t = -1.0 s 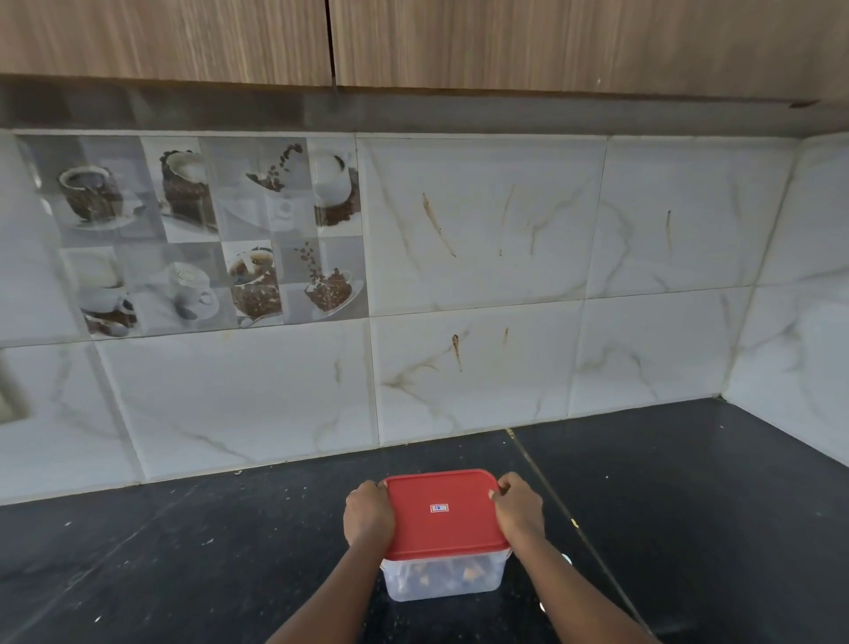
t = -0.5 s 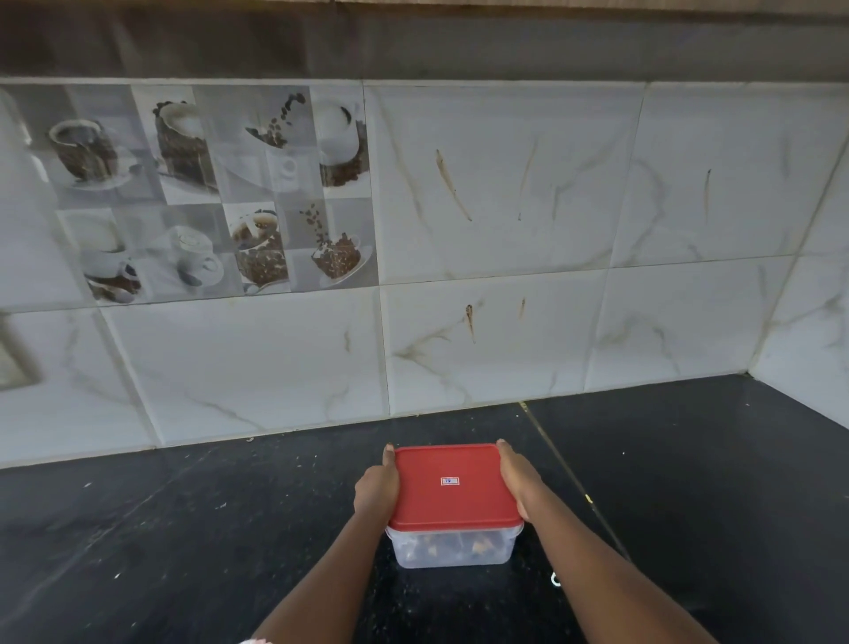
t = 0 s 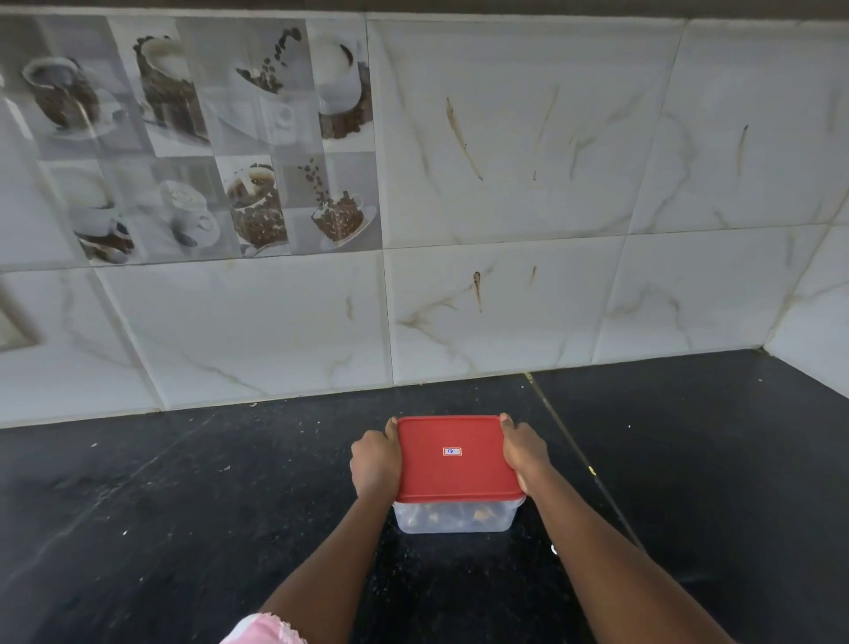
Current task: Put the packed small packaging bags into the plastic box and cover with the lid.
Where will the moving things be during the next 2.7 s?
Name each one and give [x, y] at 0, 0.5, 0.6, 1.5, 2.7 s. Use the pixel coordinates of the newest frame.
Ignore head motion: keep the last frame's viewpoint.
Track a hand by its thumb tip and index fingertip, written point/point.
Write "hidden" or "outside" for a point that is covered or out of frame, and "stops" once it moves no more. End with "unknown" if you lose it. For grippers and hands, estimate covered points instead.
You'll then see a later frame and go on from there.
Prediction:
clear plastic box with red lid: [455, 473] [455, 473] [456, 476] [444, 408] [443, 405]
left hand: [390, 415]/[397, 454] [387, 428]/[380, 452] [385, 431]/[382, 450] [383, 388]/[383, 399] [521, 456]/[526, 444]
right hand: [504, 411]/[509, 432] [520, 434]/[522, 464] [521, 434]/[523, 465] [497, 390]/[502, 392] [550, 444]/[557, 435]

